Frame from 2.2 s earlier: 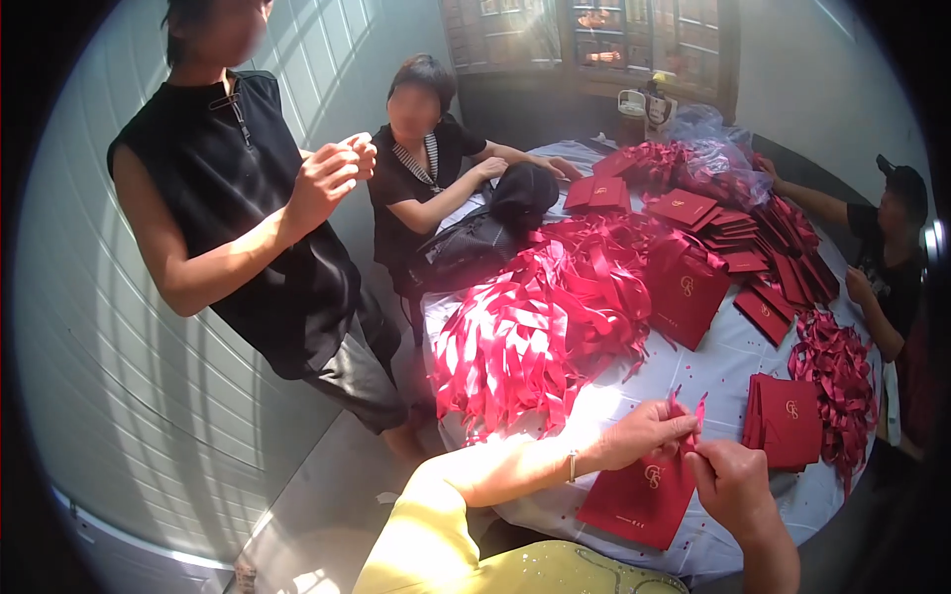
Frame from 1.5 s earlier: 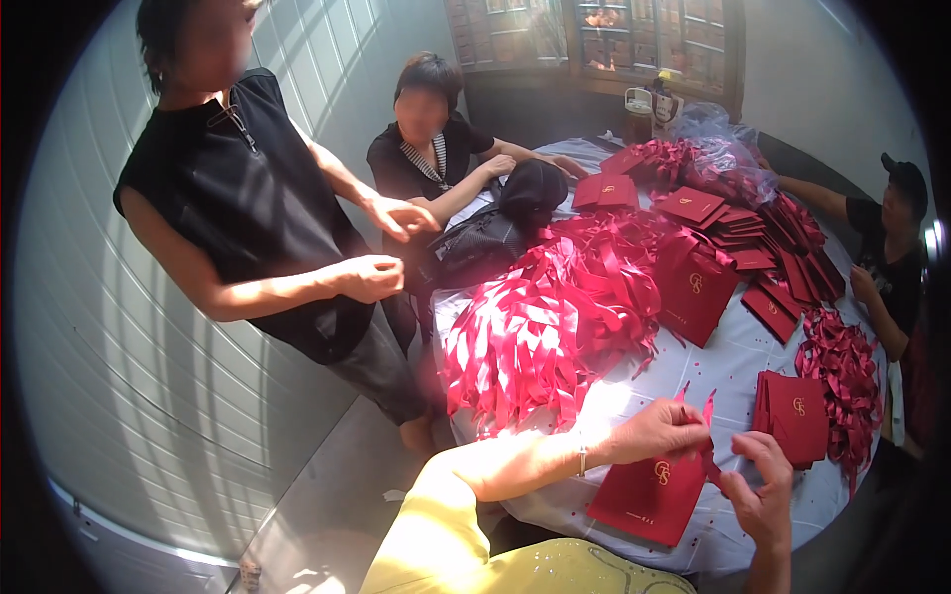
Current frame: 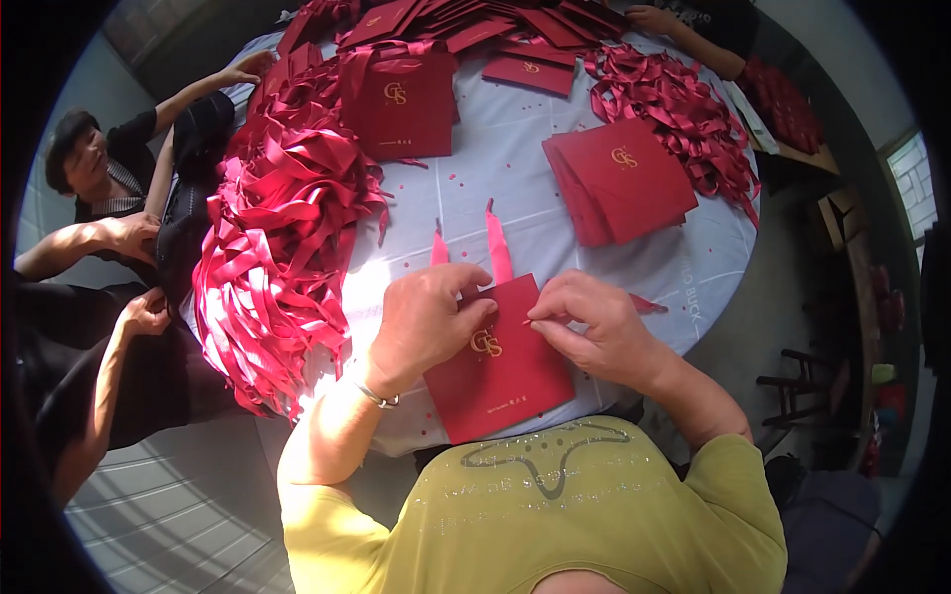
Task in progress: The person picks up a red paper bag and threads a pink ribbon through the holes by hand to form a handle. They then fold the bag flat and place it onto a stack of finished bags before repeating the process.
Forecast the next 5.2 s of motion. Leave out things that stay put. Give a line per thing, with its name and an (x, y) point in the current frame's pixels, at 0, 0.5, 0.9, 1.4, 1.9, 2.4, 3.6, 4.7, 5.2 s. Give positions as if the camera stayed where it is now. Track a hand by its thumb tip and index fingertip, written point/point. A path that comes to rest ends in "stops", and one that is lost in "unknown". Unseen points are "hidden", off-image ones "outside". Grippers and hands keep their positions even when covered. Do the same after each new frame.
red paper bag: (495, 361) (489, 365) (492, 366) (487, 372) (497, 376) (502, 382) (495, 381) (491, 374) (504, 373)
pink satin ribbon: (639, 303) (627, 299) (621, 297) (605, 296) (515, 310) (559, 302) (544, 329) (542, 352) (549, 353)
left hand: (485, 303)/(482, 279) (481, 305)/(481, 295) (480, 302)/(480, 294) (476, 305)/(476, 300) (501, 318)/(484, 306) (505, 334)/(486, 318) (502, 318)/(490, 307) (460, 320)/(479, 300) (455, 320)/(474, 297)
right hand: (541, 322)/(542, 313) (525, 312)/(525, 303) (519, 312)/(518, 304) (500, 313)/(511, 308) (503, 299)/(502, 291) (500, 319)/(490, 310) (582, 339)/(596, 325) (522, 338)/(526, 329) (529, 320)/(530, 315)

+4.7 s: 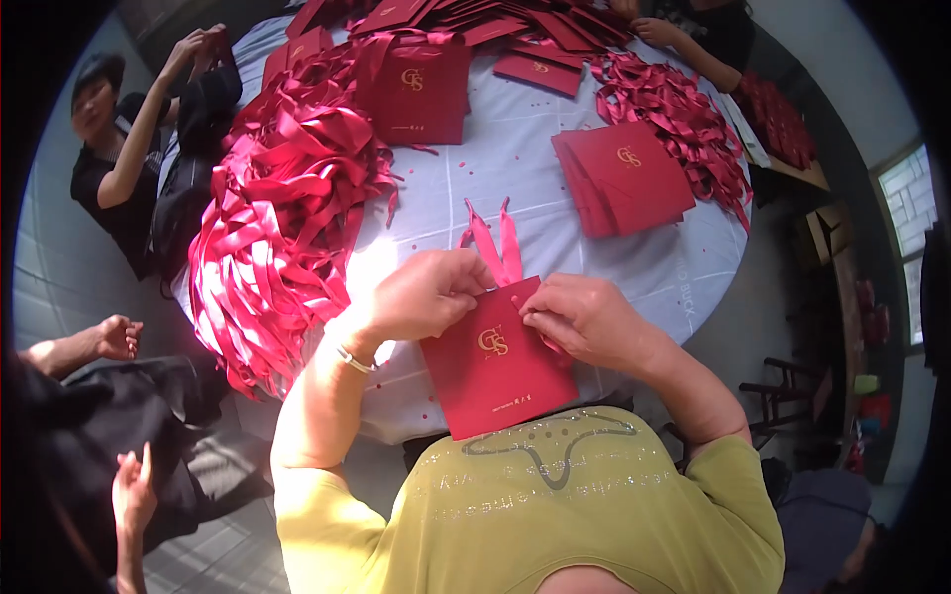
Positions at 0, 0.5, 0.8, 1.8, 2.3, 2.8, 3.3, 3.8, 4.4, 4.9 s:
red paper bag: (498, 359) (511, 359) (523, 355) (534, 358) (527, 368) (536, 357) stops
pink satin ribbon: (550, 339) (557, 339) (569, 339) (528, 329) (530, 261) (546, 351) (541, 361) (531, 364) (538, 361) (537, 341)
left hand: (468, 305)/(488, 286) (463, 305)/(483, 283) (465, 306)/(480, 289) (483, 298)/(491, 295) (482, 299)/(491, 302) (489, 316)/(487, 290) (490, 326)/(478, 315) (489, 339)/(498, 322) (487, 346)/(490, 325) (473, 318)/(474, 314)
right hand: (530, 324)/(535, 315) (538, 306)/(538, 301) (552, 305)/(556, 301) (520, 307)/(517, 300) (507, 319)/(512, 314) (502, 290)/(496, 280) (489, 307)/(478, 301) (479, 305)/(467, 288) stops

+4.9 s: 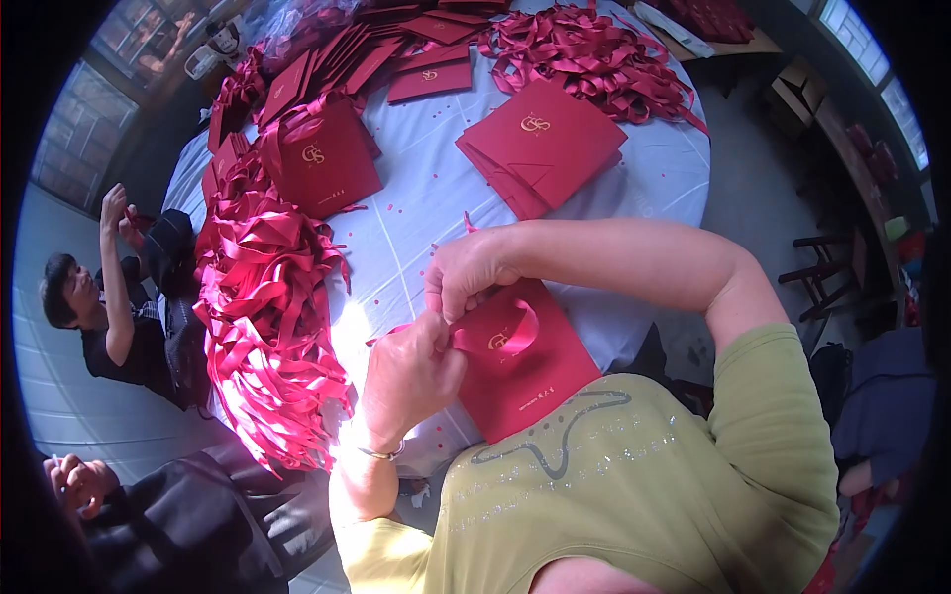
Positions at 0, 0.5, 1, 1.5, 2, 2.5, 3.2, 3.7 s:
pink satin ribbon: (519, 342) (517, 356) (518, 357) (519, 357) (512, 341) (485, 333) (482, 335) (485, 313)
left hand: (446, 346)/(444, 343) (462, 346)/(468, 322) (469, 373)/(472, 342) (473, 380)/(466, 353) (453, 346)/(443, 351) (442, 341)/(437, 328) (470, 353)/(438, 329) (470, 356)/(446, 323)
right hand: (450, 328)/(437, 315) (457, 329)/(438, 313) (456, 325)/(439, 311) (455, 322)/(438, 309) (451, 324)/(434, 313) (449, 324)/(434, 312) (424, 277)/(418, 267) (404, 233)/(402, 225)

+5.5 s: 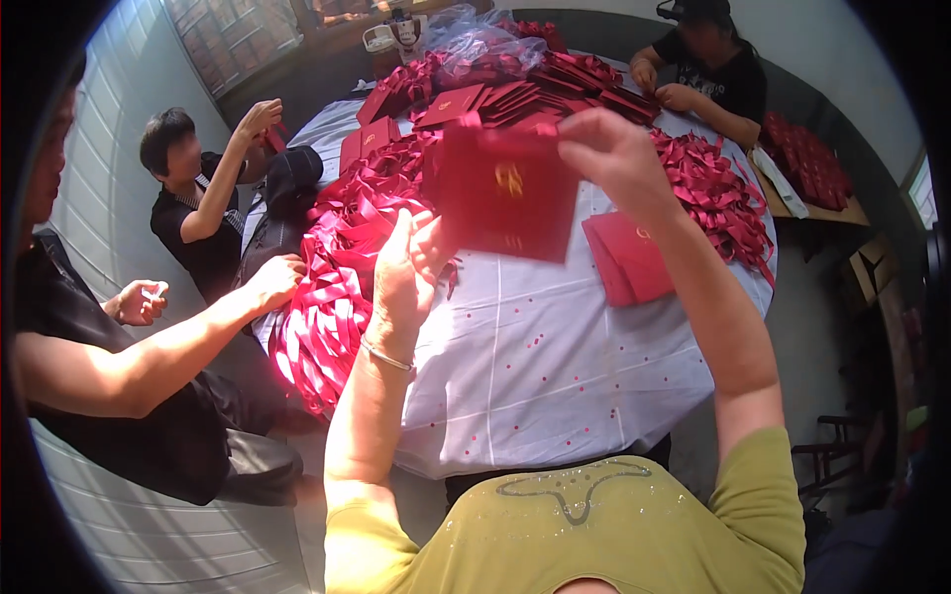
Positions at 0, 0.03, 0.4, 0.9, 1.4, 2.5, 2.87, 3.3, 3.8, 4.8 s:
red paper bag: (507, 193) (502, 172) (469, 194) stops
pink satin ribbon: (505, 137) (503, 118) (464, 156) stops
red paper bag: (639, 255) (639, 255) (639, 255) (639, 255) (660, 251) (600, 340) (589, 338) (595, 373) (586, 366) (534, 397)
pink satin ribbon: hidden hidden hidden hidden hidden hidden hidden (643, 182) (636, 180) (580, 308)
left hand: (408, 216)/(439, 218) (404, 215)/(432, 215) (465, 252)/(446, 237) (449, 263)/(426, 236) (500, 295)/(493, 264) (536, 310)/(525, 292) (544, 318)/(530, 301) (557, 349)/(547, 329) (562, 351)/(549, 335) (549, 353)/(535, 345)
right hand: (563, 167)/(557, 152) (556, 129)/(551, 115) (493, 160)/(495, 143) (516, 186)/(522, 153) (650, 320)/(640, 248) (549, 401)/(540, 363) (539, 428)/(537, 371) (638, 172)/(637, 169) (639, 154)/(642, 156) (666, 342)/(648, 324)

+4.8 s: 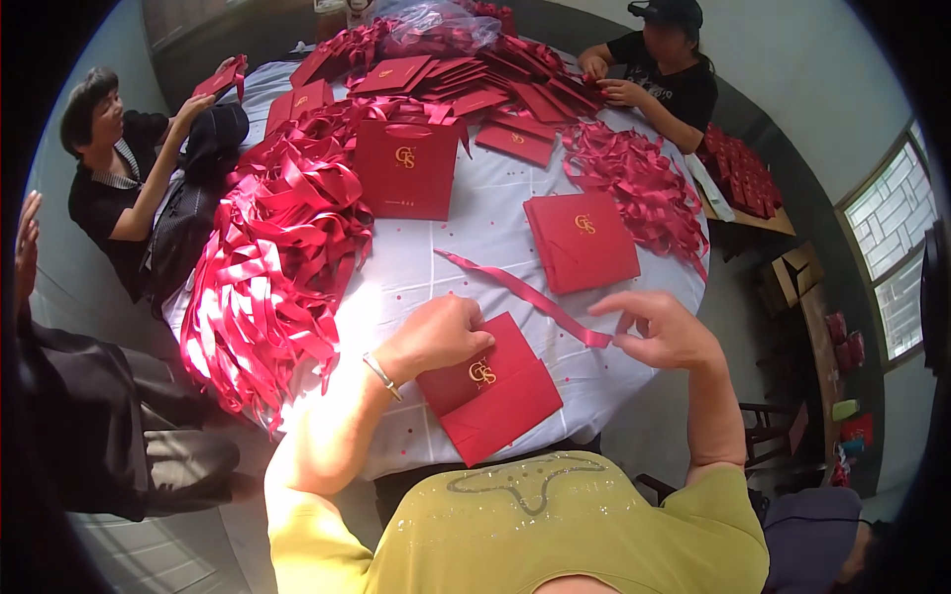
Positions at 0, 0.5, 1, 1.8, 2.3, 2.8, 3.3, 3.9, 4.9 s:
red paper bag: (489, 389) (493, 391) (505, 396) (508, 397) (506, 404) (511, 408) (516, 415) (510, 410) (509, 408)
pink satin ribbon: (528, 293) (583, 371) (580, 352) (573, 313) (584, 338) (595, 364) (580, 348) (498, 313) (556, 368)
left hand: (488, 339)/(472, 330) (493, 341)/(476, 331) (505, 348)/(498, 344) (502, 341)/(514, 343) (500, 344)/(510, 342) (519, 354)/(503, 344) (521, 373)/(508, 354) (516, 363)/(500, 350) (519, 353)/(511, 347)
right hand: (617, 332)/(600, 313) (449, 257)/(459, 249) (533, 328)/(533, 322) (537, 349)/(535, 342) (521, 346)/(528, 341) (526, 327)/(519, 325) (515, 365)/(501, 357) (486, 272)/(492, 261) (593, 395)/(585, 384)

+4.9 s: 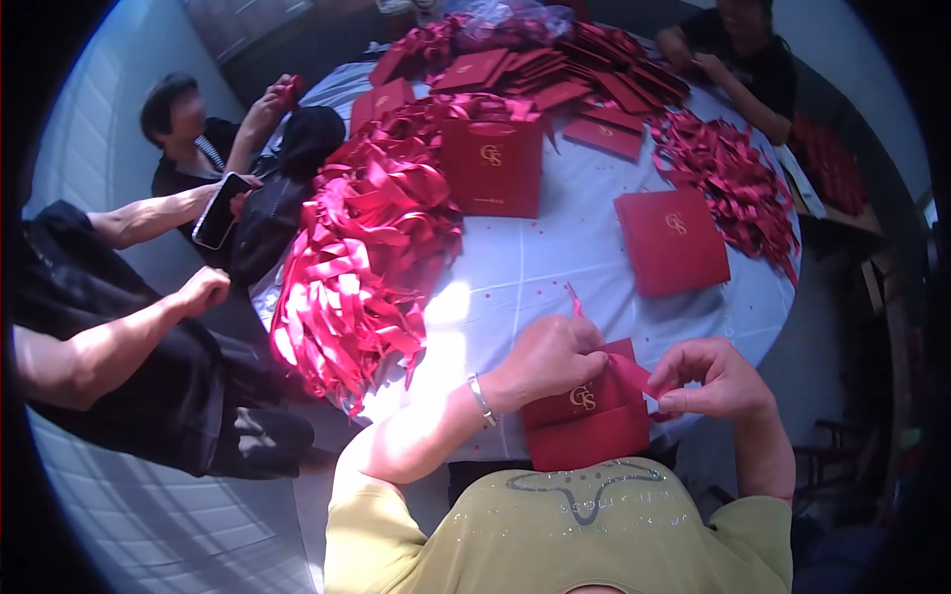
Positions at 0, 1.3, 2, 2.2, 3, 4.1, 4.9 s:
red paper bag: (585, 408) (586, 400) (599, 397) (597, 397) (597, 403) (605, 405) (601, 417)
pink satin ribbon: (632, 373) (586, 330) (590, 317) (593, 319) (585, 311) (623, 390) (596, 390)
left hand: (599, 354)/(592, 347) (566, 351)/(582, 335) (556, 353)/(562, 356) (561, 353)/(563, 357) (564, 353)/(562, 357) (571, 378)/(558, 359) (568, 394)/(555, 376)
right hand: (665, 403)/(658, 390) (608, 340)/(608, 331) (617, 348)/(609, 332) (596, 368)/(592, 356) (578, 353)/(580, 353) (577, 362)/(559, 357) (558, 316)/(560, 308)

